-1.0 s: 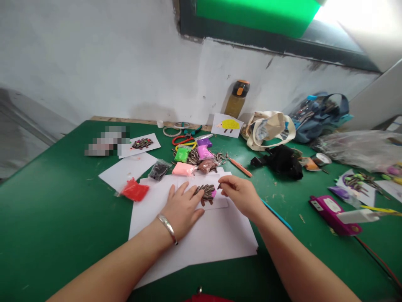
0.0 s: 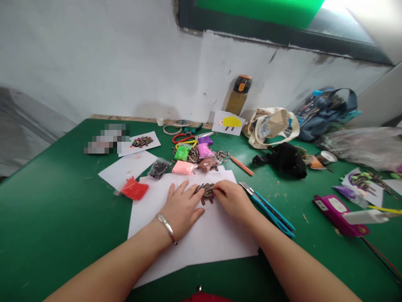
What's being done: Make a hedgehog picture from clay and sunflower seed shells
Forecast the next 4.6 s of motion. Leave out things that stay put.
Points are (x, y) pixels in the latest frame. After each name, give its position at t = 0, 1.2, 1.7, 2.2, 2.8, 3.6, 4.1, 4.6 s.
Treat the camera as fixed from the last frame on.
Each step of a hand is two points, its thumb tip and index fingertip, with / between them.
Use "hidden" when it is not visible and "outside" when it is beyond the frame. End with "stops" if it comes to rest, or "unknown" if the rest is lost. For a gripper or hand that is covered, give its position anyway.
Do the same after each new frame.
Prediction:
sunflower seed shell: hidden hidden hidden (228, 169) (216, 192) (214, 190) (213, 192) (216, 192)
right hand: (217, 190)/(215, 197) (219, 186)/(219, 193) (227, 162)/(222, 163) (232, 168)/(227, 169) (222, 193)/(218, 194) (219, 193)/(215, 196) (217, 194)/(215, 200) (220, 192)/(221, 198)

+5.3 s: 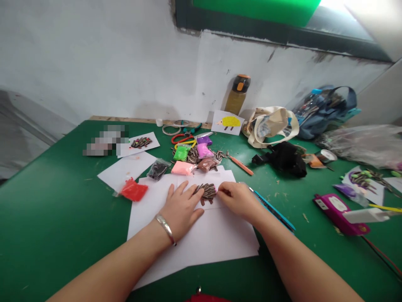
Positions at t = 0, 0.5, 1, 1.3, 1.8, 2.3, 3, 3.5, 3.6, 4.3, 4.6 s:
left hand: (200, 208)/(204, 191) (200, 208)/(204, 190) (200, 208)/(204, 190) (200, 208)/(204, 189) (199, 208)/(202, 188) (194, 193)/(196, 192) (200, 199)/(199, 190) (198, 198)/(200, 190) stops
right hand: (219, 192)/(220, 198) (222, 190)/(217, 190) (219, 190)/(216, 192) (218, 189)/(217, 194) (221, 186)/(213, 182) (214, 192)/(207, 192) (216, 185)/(210, 184) (206, 185)/(201, 189) (206, 186)/(200, 191) (205, 191)/(202, 194) (207, 190)/(201, 190)

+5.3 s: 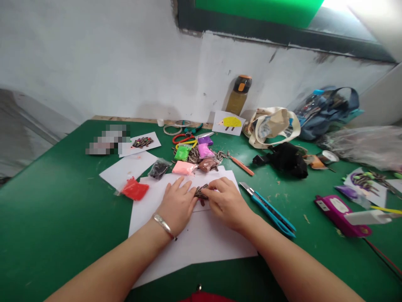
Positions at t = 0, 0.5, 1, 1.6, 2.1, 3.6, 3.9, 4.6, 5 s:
left hand: (195, 197)/(197, 191) (196, 208)/(197, 194) (201, 208)/(197, 190) (204, 206)/(201, 187) (198, 199)/(197, 187) (201, 205)/(202, 206) (202, 206)/(202, 205) (192, 206)/(193, 193) (189, 206)/(189, 196)
right hand: (211, 197)/(200, 193) (211, 197)/(200, 192) (217, 189)/(207, 185) (218, 188)/(210, 185) (214, 193)/(210, 198) (206, 199)/(206, 203) (207, 198)/(206, 202) (217, 194)/(210, 189) (222, 187)/(215, 184)

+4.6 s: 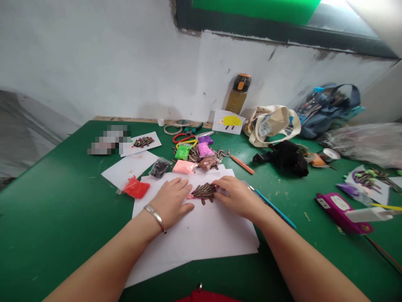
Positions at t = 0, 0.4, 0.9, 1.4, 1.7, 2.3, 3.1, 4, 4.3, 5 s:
bag of green clay: (182, 152) (182, 152) (182, 152) (182, 152) (179, 153) (181, 157) (193, 186) stops
left hand: (192, 204)/(193, 191) (189, 204)/(189, 195) (189, 202)/(185, 201) (186, 190)/(185, 193) (185, 188)/(182, 195) (184, 179)/(173, 155) (199, 196)/(196, 174) stops
right hand: (217, 192)/(210, 187) (222, 186)/(215, 182) (219, 185)/(212, 183) (199, 156)/(194, 162) (181, 146)/(183, 145) (194, 148)/(190, 142) (203, 179)/(207, 187) (203, 185)/(210, 192) (206, 181)/(208, 190) (206, 187)/(210, 193)

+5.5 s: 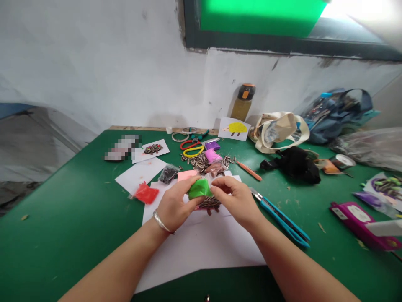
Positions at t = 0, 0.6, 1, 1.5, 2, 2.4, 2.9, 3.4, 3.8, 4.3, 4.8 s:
left hand: (202, 197)/(201, 178) (200, 197)/(203, 180) (201, 198)/(205, 181) (200, 195)/(201, 179) (203, 195)/(203, 184) (204, 198)/(202, 180) (203, 194)/(204, 187) (207, 195)/(208, 189) (208, 197)/(210, 191) (206, 195)/(206, 192) (208, 197)/(205, 203)
right hand: (214, 189)/(213, 189) (215, 187)/(213, 186) (216, 189)/(217, 195) (216, 189)/(216, 196) (215, 188)/(206, 184) (212, 192)/(203, 183) (213, 190)/(204, 186) (213, 196)/(202, 186) (215, 198)/(207, 194) (213, 197)/(206, 191) (209, 201)/(212, 200)

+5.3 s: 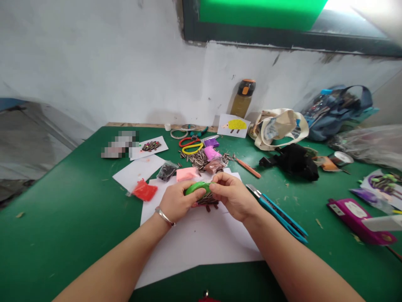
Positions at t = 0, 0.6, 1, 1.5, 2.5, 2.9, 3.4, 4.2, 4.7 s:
bag of green clay: (198, 188) (191, 185) (187, 183) (184, 181) stops
small piece of green clay: hidden (220, 178) (216, 181) (212, 184) (204, 191) (205, 190) hidden hidden (205, 190)
left hand: (204, 189)/(202, 191) (197, 188)/(193, 179) (194, 184)/(191, 170) (207, 200)/(215, 192) (212, 196)/(213, 194) (207, 192)/(207, 197) (209, 193)/(208, 200) (207, 189)/(203, 198) (207, 193)/(206, 194)
right hand: (210, 187)/(216, 185) (222, 171)/(221, 173) (218, 174)/(217, 175) (205, 194)/(211, 191) (205, 187)/(210, 192) (207, 191)/(201, 187) (208, 188)/(210, 201) (206, 191)/(203, 198) (209, 193)/(200, 193)

